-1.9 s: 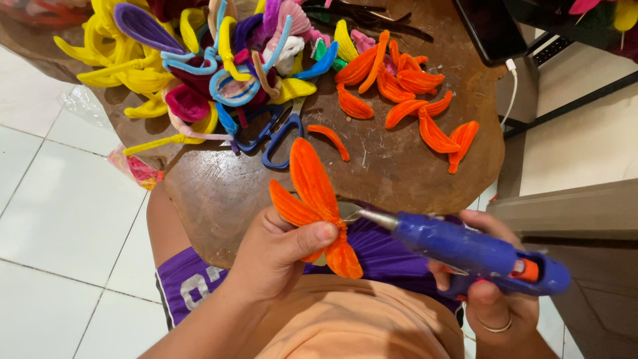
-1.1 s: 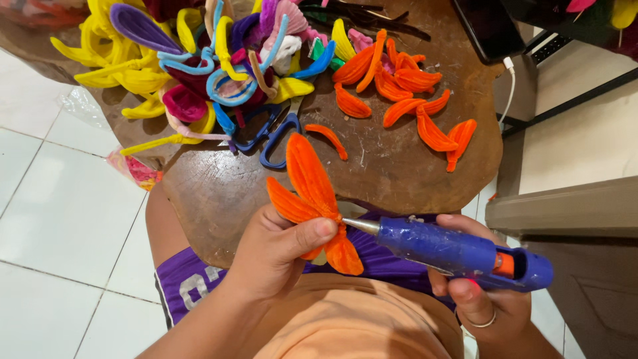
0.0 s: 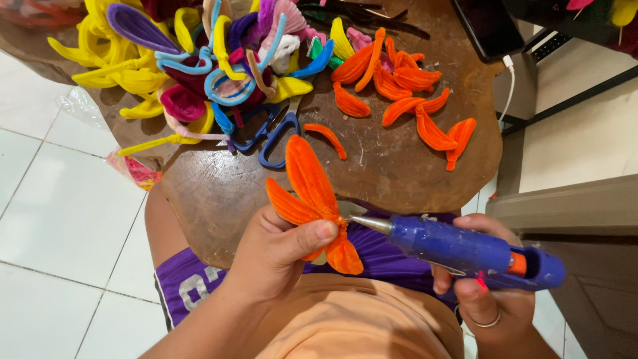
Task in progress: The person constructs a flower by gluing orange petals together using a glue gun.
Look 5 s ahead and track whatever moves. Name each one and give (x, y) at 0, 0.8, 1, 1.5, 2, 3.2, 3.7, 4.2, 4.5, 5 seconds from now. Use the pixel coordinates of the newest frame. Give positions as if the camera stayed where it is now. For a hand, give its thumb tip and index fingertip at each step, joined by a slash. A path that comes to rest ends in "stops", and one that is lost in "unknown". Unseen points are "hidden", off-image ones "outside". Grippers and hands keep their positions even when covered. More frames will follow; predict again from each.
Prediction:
blue glue gun: (469, 253) (454, 256) (454, 244) (528, 110) (499, 100) (493, 100) stops
orange pipe-cleaner flower: (320, 209) (318, 208) (301, 202) (269, 212) (267, 214) (283, 207) (326, 192) (319, 191) (325, 193) (331, 197)
orange pipe-cleaner petal: hidden hidden hidden hidden hidden (402, 137) (420, 156) (416, 180) (406, 187) (386, 172)
left hand: (331, 228)/(331, 224) (329, 227)/(330, 222) (318, 225)/(315, 222) (284, 230)/(280, 227) (286, 234)/(280, 231) (300, 220)/(299, 224) (344, 209)/(339, 211) (334, 204)/(332, 203) (339, 209)/(338, 205) (345, 210)/(343, 211)
right hand: (467, 283)/(461, 222) (450, 286)/(444, 231) (461, 269)/(445, 222) (537, 118)/(544, 114) (522, 95)/(512, 100) (397, 147)/(430, 109) (434, 180)/(430, 150) (415, 199)/(419, 184) (402, 202)/(412, 195) (381, 186)/(381, 167)

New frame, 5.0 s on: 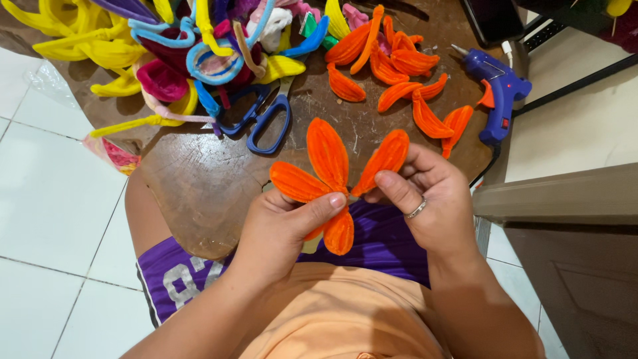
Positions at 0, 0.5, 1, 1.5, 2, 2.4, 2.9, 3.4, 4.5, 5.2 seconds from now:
orange pipe-cleaner flower: (326, 186) (324, 187) (326, 189) (331, 191) (331, 191) (336, 193) (339, 191) stops
orange pipe-cleaner petal: (384, 161) (385, 160) (381, 163) (376, 166) (382, 166) (380, 167) (382, 167) (387, 169) (386, 173) (388, 175)
left hand: (340, 200)/(338, 201) (338, 201)/(336, 200) (340, 204)/(338, 205) (342, 206)/(340, 206) (342, 207)/(340, 208) (345, 211)/(342, 205) stops
right hand: (379, 176)/(378, 155) (379, 177)/(380, 162) (376, 181)/(374, 165) (370, 186)/(371, 168) (377, 188)/(377, 167) (372, 191)/(376, 171) (379, 184)/(378, 170) (375, 190)/(380, 177) (373, 196)/(378, 180) (373, 197)/(377, 178)

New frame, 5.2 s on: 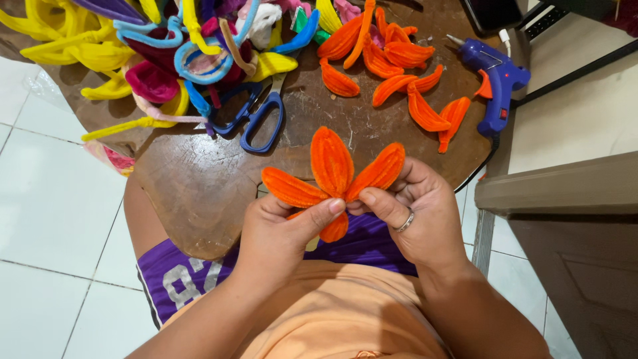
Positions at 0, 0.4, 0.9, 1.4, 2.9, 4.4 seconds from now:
orange pipe-cleaner petal: (380, 171) (378, 168) (379, 167) (383, 172) (372, 176) (365, 178)
left hand: (340, 206)/(340, 199) (340, 203)/(338, 198) (340, 203)/(339, 195) (339, 204)/(336, 201) (335, 207)/(333, 201) (332, 213)/(327, 199)
right hand: (365, 193)/(369, 174) (365, 192)/(369, 172) (365, 190)/(369, 172) (354, 199)/(369, 183) (350, 204)/(364, 184) (345, 206)/(358, 183)

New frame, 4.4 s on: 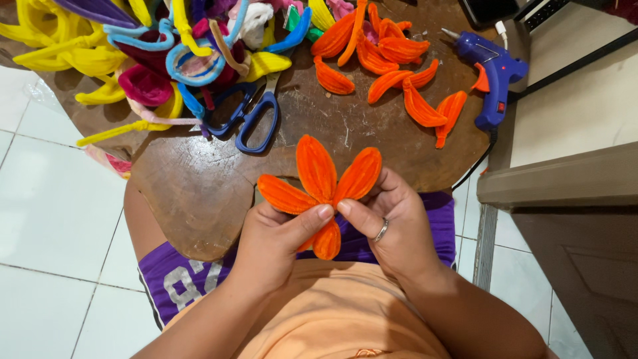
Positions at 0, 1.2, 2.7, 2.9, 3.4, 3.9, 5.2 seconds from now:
orange pipe-cleaner petal: (359, 176) (366, 183) (370, 183) (366, 182) (364, 179) (379, 192) (377, 188)
left hand: (327, 211)/(322, 198) (332, 219)/(334, 215) (331, 214)/(334, 212) (331, 213)/(334, 215) (333, 220)/(333, 214) (337, 223)/(334, 219) (336, 214)/(337, 212)
right hand: (339, 204)/(352, 181) (351, 206)/(354, 202) (342, 210)/(347, 203) (341, 208)/(345, 204) (344, 210)/(347, 201) (353, 216)/(355, 205) (351, 209)/(354, 203)

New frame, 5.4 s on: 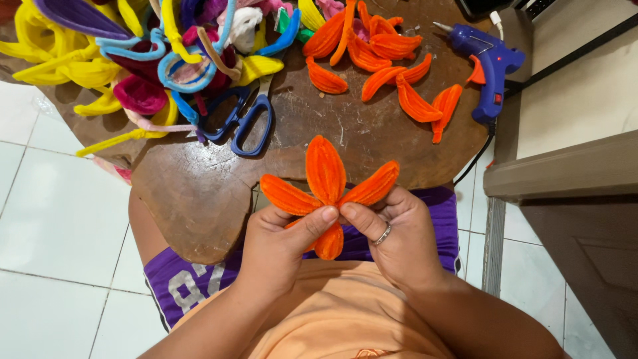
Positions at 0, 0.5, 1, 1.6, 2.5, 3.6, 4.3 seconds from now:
blue glue gun: (489, 60) (489, 60) (489, 60) (489, 60) (489, 60) (580, 67) (420, 241)
orange pipe-cleaner flower: (328, 198) (328, 202) (327, 201) (327, 201) (319, 203) (270, 186) (271, 190)
orange pipe-cleaner petal: (372, 184) (370, 186) (371, 186) (368, 185) (360, 185) (283, 143) (289, 142)
left hand: (332, 213)/(332, 210) (334, 217)/(331, 208) (333, 215)/(326, 201) (336, 218)/(328, 206) (327, 219)/(324, 225) (266, 195)/(270, 198) (270, 198)/(275, 196)
right hand: (345, 208)/(349, 201) (345, 209)/(348, 200) (344, 208)/(351, 198) (343, 211)/(349, 197) (349, 220)/(346, 205) (569, 98)/(565, 88) (421, 272)/(419, 224)

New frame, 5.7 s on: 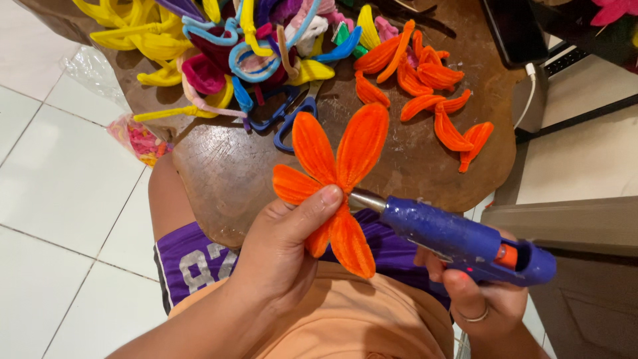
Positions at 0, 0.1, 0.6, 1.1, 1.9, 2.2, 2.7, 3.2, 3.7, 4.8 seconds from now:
blue glue gun: (461, 243) (458, 244) (465, 251) (469, 252) (461, 256) (461, 254) (468, 256) (483, 263) (472, 255) (477, 257)
right hand: (454, 275)/(460, 253) (451, 273)/(452, 257) (458, 279)/(439, 259) (458, 278)/(464, 253) (451, 280)/(451, 257) (452, 280)/(448, 263) (454, 277)/(449, 258) (467, 287)/(459, 273) (460, 282)/(481, 240) (461, 279)/(464, 257)

